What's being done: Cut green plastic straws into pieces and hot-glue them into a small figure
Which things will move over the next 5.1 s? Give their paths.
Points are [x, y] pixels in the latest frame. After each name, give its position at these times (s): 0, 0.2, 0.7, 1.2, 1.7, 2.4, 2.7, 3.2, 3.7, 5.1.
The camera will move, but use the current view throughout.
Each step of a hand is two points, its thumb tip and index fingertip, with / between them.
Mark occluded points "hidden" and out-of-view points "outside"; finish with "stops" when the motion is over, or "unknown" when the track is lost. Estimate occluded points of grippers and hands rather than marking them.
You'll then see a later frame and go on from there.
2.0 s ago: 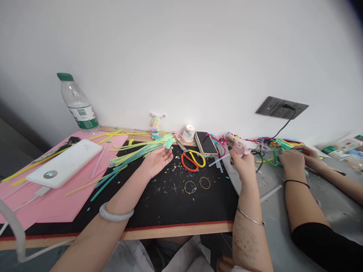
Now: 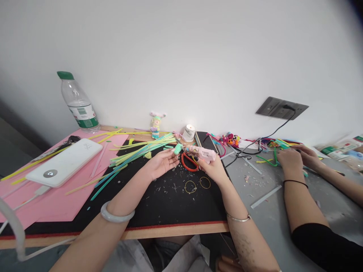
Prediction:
small mint-green straw figure: [178, 149] [178, 149] [179, 149] [178, 149] [176, 146] [155, 133] [154, 134] [165, 139] [167, 143] [173, 149]
pink hot glue gun: [205, 154] [203, 155] [203, 155] [207, 152] [228, 158] [237, 169] stops
short green straw piece: hidden hidden hidden hidden hidden [167, 149] [170, 150] [174, 151] stops
left hand: [174, 152]/[175, 149] [174, 152]/[175, 150] [174, 152]/[175, 150] [174, 152]/[175, 149] [173, 149]/[173, 149] [152, 137]/[154, 136] [152, 138]/[153, 136] [161, 142]/[162, 142] [166, 146]/[164, 143] [172, 151]/[173, 145]
right hand: [198, 159]/[193, 152] [196, 161]/[192, 154] [196, 161]/[192, 157] [200, 157]/[198, 156] [230, 165]/[229, 159] [203, 149]/[203, 153] [169, 149]/[166, 148] [176, 149]/[173, 146] [179, 147]/[179, 145] [180, 147]/[180, 146]

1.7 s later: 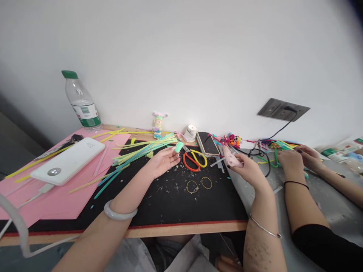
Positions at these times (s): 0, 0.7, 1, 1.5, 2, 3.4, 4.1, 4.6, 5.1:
small mint-green straw figure: [179, 147] [158, 133] [157, 134] [167, 139] [169, 143] [176, 149] [177, 151] stops
pink hot glue gun: [231, 159] [240, 170] stops
short green straw piece: hidden [169, 149] [172, 150] [177, 151] [178, 150] [179, 151] hidden hidden hidden
left hand: [175, 149]/[175, 149] [155, 137]/[156, 136] [155, 138]/[155, 136] [164, 142]/[164, 142] [168, 146]/[167, 143] [175, 151]/[175, 145] [176, 152]/[178, 146] [177, 152]/[180, 147] [179, 153]/[180, 147]
right hand: [232, 166]/[231, 159] [206, 150]/[205, 153] [171, 149]/[168, 148] [178, 149]/[175, 146] [181, 147]/[182, 146] stops

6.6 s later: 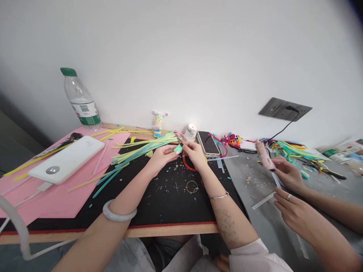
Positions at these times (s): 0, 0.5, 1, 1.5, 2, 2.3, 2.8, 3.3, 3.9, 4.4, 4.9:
small mint-green straw figure: [178, 149] [177, 147] [176, 148] [175, 147] [176, 147] [177, 147] [172, 144] [165, 141] [165, 142] [175, 147] [176, 147]
left hand: [181, 152]/[181, 147] [178, 151]/[176, 145] [177, 148]/[175, 146] [178, 150]/[175, 144] [178, 150]/[176, 145] [178, 150]/[176, 146] [169, 145]/[169, 143] [165, 143]/[163, 140] [170, 144]/[165, 141] [179, 151]/[176, 144] [178, 150]/[175, 145]
right hand: [182, 144]/[181, 147] [182, 144]/[179, 146] [180, 148]/[180, 146] [179, 147]/[179, 146] [182, 146]/[181, 147] [181, 146]/[181, 147] [191, 139]/[191, 145] [186, 145]/[186, 149] [184, 145]/[185, 152] [179, 148]/[178, 145] [180, 147]/[178, 145]

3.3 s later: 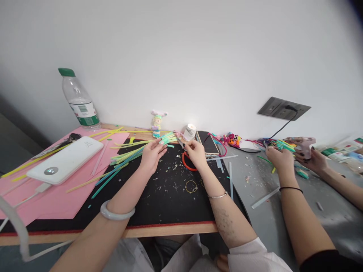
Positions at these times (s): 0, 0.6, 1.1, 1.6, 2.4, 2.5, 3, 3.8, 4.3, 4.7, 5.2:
small mint-green straw figure: [164, 141] [165, 142] [174, 147] [175, 147] [175, 149] [176, 148] [177, 147] [176, 149] [177, 149] [164, 140] [150, 136]
left hand: [164, 143]/[162, 140] [170, 144]/[165, 140] [178, 151]/[175, 144] [177, 149]/[175, 145] [177, 150]/[174, 149] [177, 149]/[174, 147] [176, 150]/[175, 143] [176, 148]/[175, 147] [177, 149]/[176, 148] [163, 140]/[161, 139] [150, 137]/[146, 136]
right hand: [185, 145]/[185, 148] [184, 145]/[185, 152] [178, 147]/[177, 145] [179, 146]/[177, 144] [180, 147]/[178, 147] [180, 147]/[178, 146] [182, 144]/[180, 145] [180, 146]/[179, 147] [181, 146]/[180, 149] [185, 146]/[184, 144] [173, 148]/[170, 146]

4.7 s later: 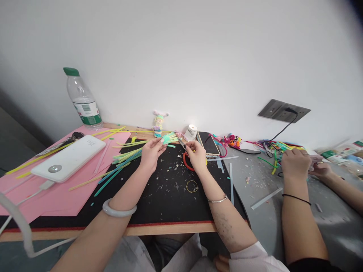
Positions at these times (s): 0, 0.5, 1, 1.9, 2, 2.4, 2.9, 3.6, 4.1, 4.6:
small mint-green straw figure: [166, 140] [152, 136] [158, 137] [172, 144] [173, 145] [176, 149] [175, 147] stops
left hand: [165, 140]/[163, 139] [152, 137]/[148, 136] [158, 139]/[156, 137] [172, 147]/[171, 143] [173, 147]/[172, 144] [175, 148]/[173, 146] [177, 150]/[173, 146] [176, 147]/[174, 146] [175, 146]/[173, 146] [174, 146]/[171, 144]
right hand: [186, 146]/[186, 145] [175, 148]/[171, 146] [176, 150]/[172, 150] [181, 143]/[180, 144] [181, 144]/[180, 145] [179, 144]/[180, 146] [181, 142]/[182, 139] [177, 147]/[176, 144] stops

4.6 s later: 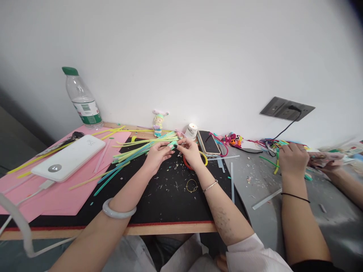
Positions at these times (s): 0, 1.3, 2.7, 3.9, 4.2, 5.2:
right hand: [176, 145]/[178, 145] [174, 147]/[171, 148] [180, 143]/[182, 141] [176, 147]/[176, 144] stops

